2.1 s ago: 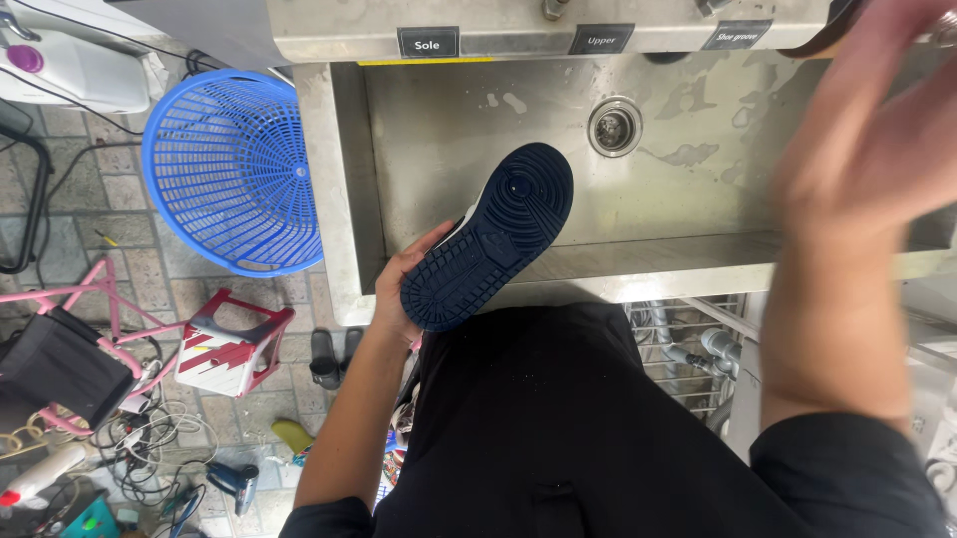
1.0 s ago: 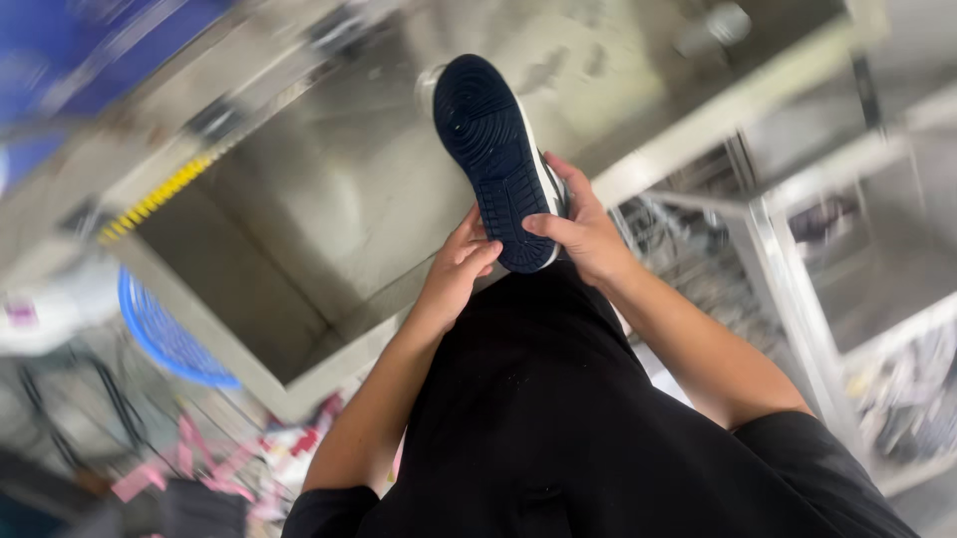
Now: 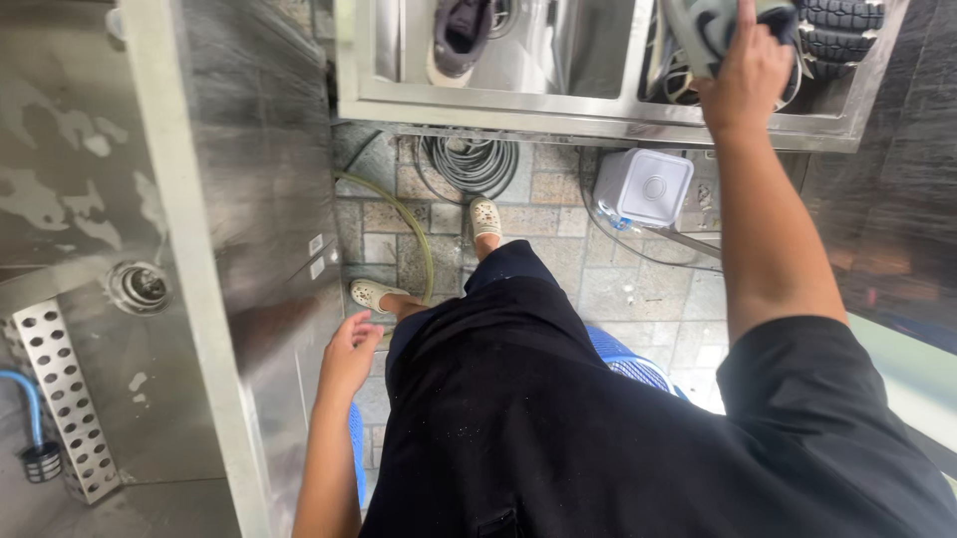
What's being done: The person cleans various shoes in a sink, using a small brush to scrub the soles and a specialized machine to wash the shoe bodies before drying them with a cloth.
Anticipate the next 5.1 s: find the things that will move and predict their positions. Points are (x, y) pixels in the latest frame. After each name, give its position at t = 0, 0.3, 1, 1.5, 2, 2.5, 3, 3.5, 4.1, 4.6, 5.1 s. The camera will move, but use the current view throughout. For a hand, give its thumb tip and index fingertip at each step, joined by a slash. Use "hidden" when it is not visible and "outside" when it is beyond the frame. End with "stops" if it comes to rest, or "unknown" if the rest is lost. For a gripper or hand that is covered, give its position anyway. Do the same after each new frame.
green, white and navy sneaker: hidden hidden outside outside (72, 316) (93, 537) (158, 483) (174, 483) (99, 523) (155, 487) (181, 461)
left hand: (378, 329)/(367, 312) (412, 338)/(397, 322) (398, 347)/(381, 333) (406, 388)/(395, 370) (170, 506)/(169, 484) (101, 524)/(124, 474) (149, 467)/(143, 447) (156, 460)/(146, 440) (118, 503)/(104, 485) (139, 468)/(132, 448) (145, 452)/(138, 431)
right hand: (704, 85)/(746, 9) (684, 85)/outside outside outside (106, 301)/(106, 289) (79, 513)/(93, 516) outside outside/(119, 512) outside outside (223, 524)/(193, 506)

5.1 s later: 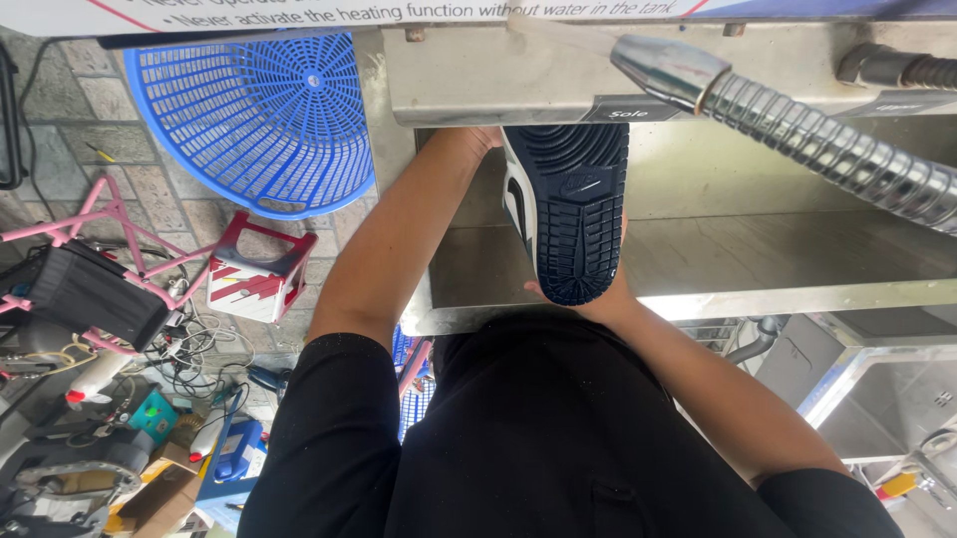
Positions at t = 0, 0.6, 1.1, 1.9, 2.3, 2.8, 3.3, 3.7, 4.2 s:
green, white and navy sneaker: (568, 191) (562, 198) (543, 165) (525, 144) (525, 148) (527, 148) (591, 153) (641, 195) (651, 201)
left hand: (493, 46)/(529, 39) (482, 59)/(518, 57) (430, 33)/(461, 19) (430, 33)/(468, 31) (439, 44)/(471, 42) (443, 45)/(471, 44) (428, 52)/(460, 33) (567, 274)/(509, 157) (619, 283)/(534, 179)
right hand: (533, 291)/(547, 246) (538, 298)/(577, 223) (515, 232)/(534, 171) (530, 149)/(533, 132) (534, 141)/(533, 140) (535, 132)/(534, 127) (613, 246)/(610, 164) (726, 270)/(745, 155) (769, 215)/(741, 124)

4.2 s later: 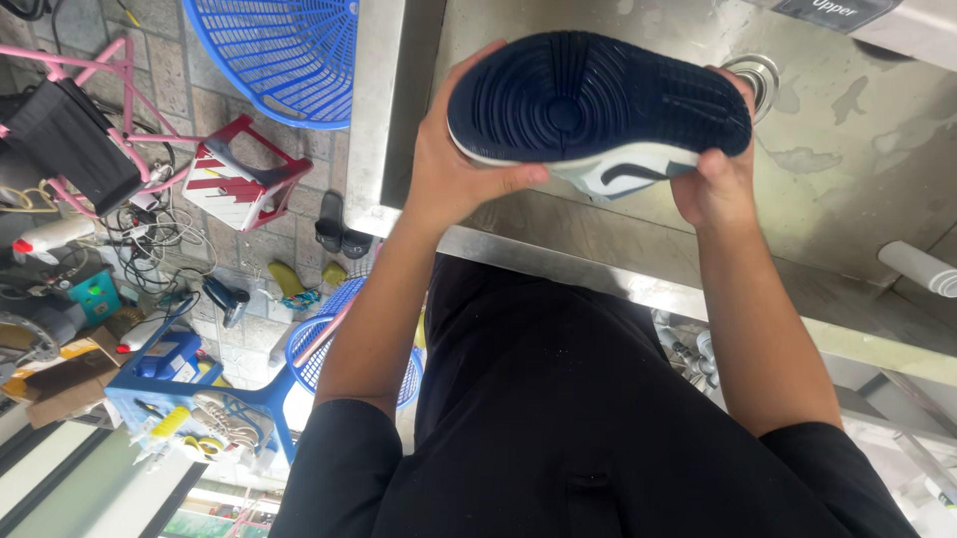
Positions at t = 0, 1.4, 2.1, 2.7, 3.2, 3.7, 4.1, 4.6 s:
green, white and navy sneaker: (601, 112) (566, 64) (602, 92) (603, 87) (561, 52) (563, 64) (566, 59) (542, 60)
left hand: (546, 178)/(493, 45) (519, 4)/outside (523, 32)/outside (516, 15)/outside outside outside outside (382, 48)/outside
right hand: (708, 157)/(711, 75) (661, 66)/(629, 35) (689, 75)/(681, 65) (696, 64)/(694, 57) (662, 53)/(685, 25) (663, 42)/(675, 27) (660, 47)/(687, 20) (650, 140)/(700, 44)

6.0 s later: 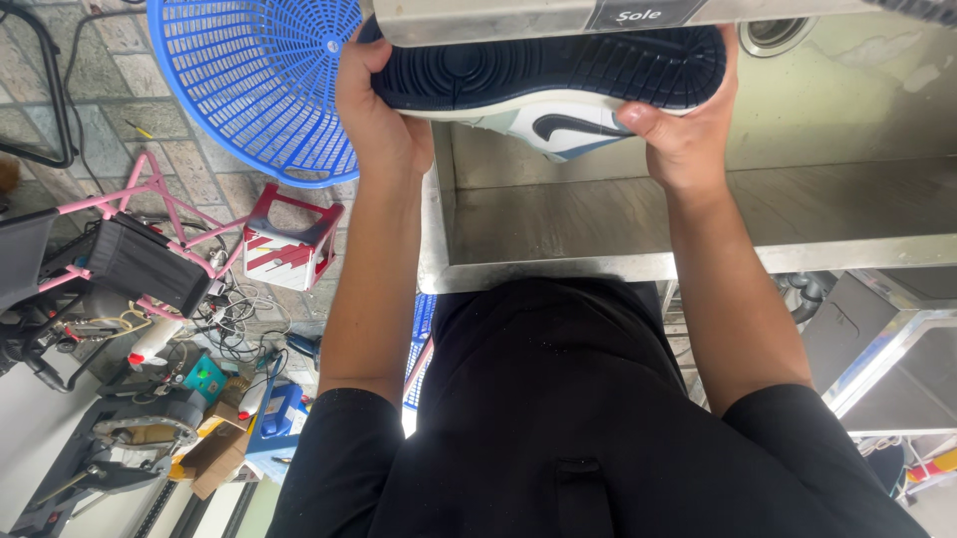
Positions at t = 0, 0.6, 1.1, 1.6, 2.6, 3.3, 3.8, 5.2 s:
green, white and navy sneaker: (546, 82) (538, 84) (538, 94) (525, 97) (454, 68) (635, 213) (873, 225) outside
left hand: (373, 51)/(393, 10) (367, 79)/(386, 23) (342, 114)/(367, 30) (336, 118)/(354, 35) (330, 74)/(331, 22) (578, 250)/(564, 153) (913, 324)/outside outside
right hand: (621, 116)/(682, 11) (616, 111)/outside (621, 150)/outside (616, 147)/(694, 27) (566, 37)/outside (783, 202)/(741, 104) (861, 254)/(808, 218) outside

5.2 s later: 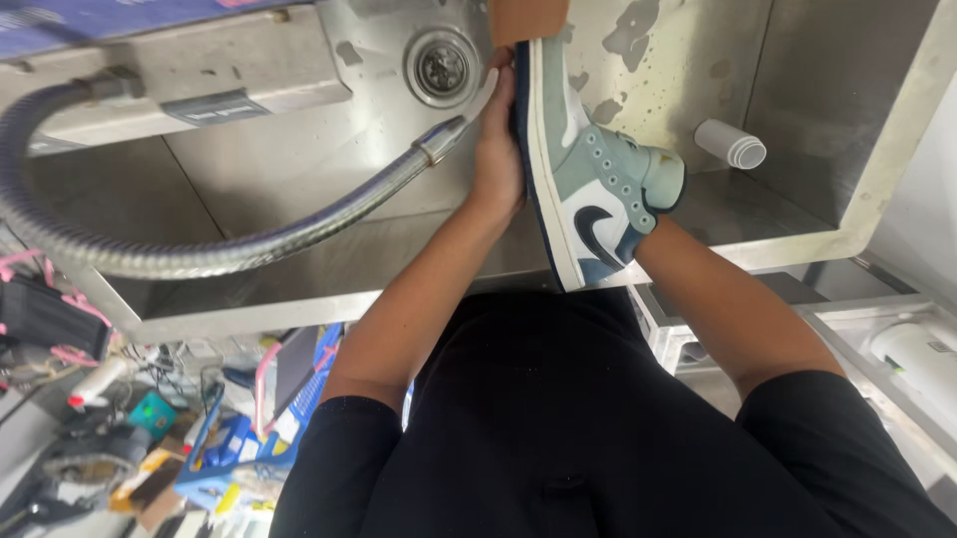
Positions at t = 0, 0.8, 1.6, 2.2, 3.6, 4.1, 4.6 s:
green, white and navy sneaker: (586, 172) (589, 169) (591, 141) (598, 139) (660, 131) (679, 162) (633, 153)
left hand: (503, 79)/(521, 47) (497, 71)/(537, 62) (506, 43)/(537, 47) (499, 43)/(531, 40) (567, 107)/(578, 29) (616, 117)/(617, 59) (538, 94)/(535, 61)
right hand: (557, 183)/(559, 136) (562, 169)/(562, 126) (559, 130)/(557, 93) (571, 123)/(568, 90) (606, 140)/(599, 113) (653, 156)/(641, 127) (617, 145)/(607, 125)

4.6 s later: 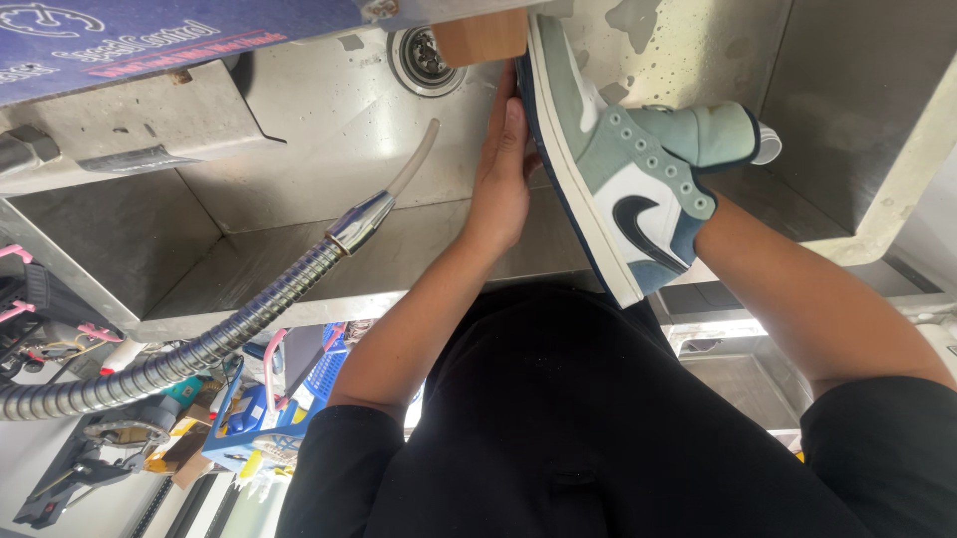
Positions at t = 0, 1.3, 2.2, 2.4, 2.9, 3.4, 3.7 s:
green, white and navy sneaker: (616, 164) (593, 105) (573, 102) (570, 105) (578, 107) (581, 101) (568, 123)
left hand: (507, 106)/(511, 60) (512, 23)/(584, 29) (492, 21)/(565, 18) (490, 21)/(564, 20) (502, 21)/(576, 21) (509, 8)/(585, 10) (498, 12)/(574, 11)
right hand: (598, 156)/(590, 131) (591, 216)/(604, 138) (571, 189)/(580, 110) (573, 203)/(581, 125) (586, 227)/(595, 139) (595, 217)/(601, 136) (586, 237)/(588, 159)

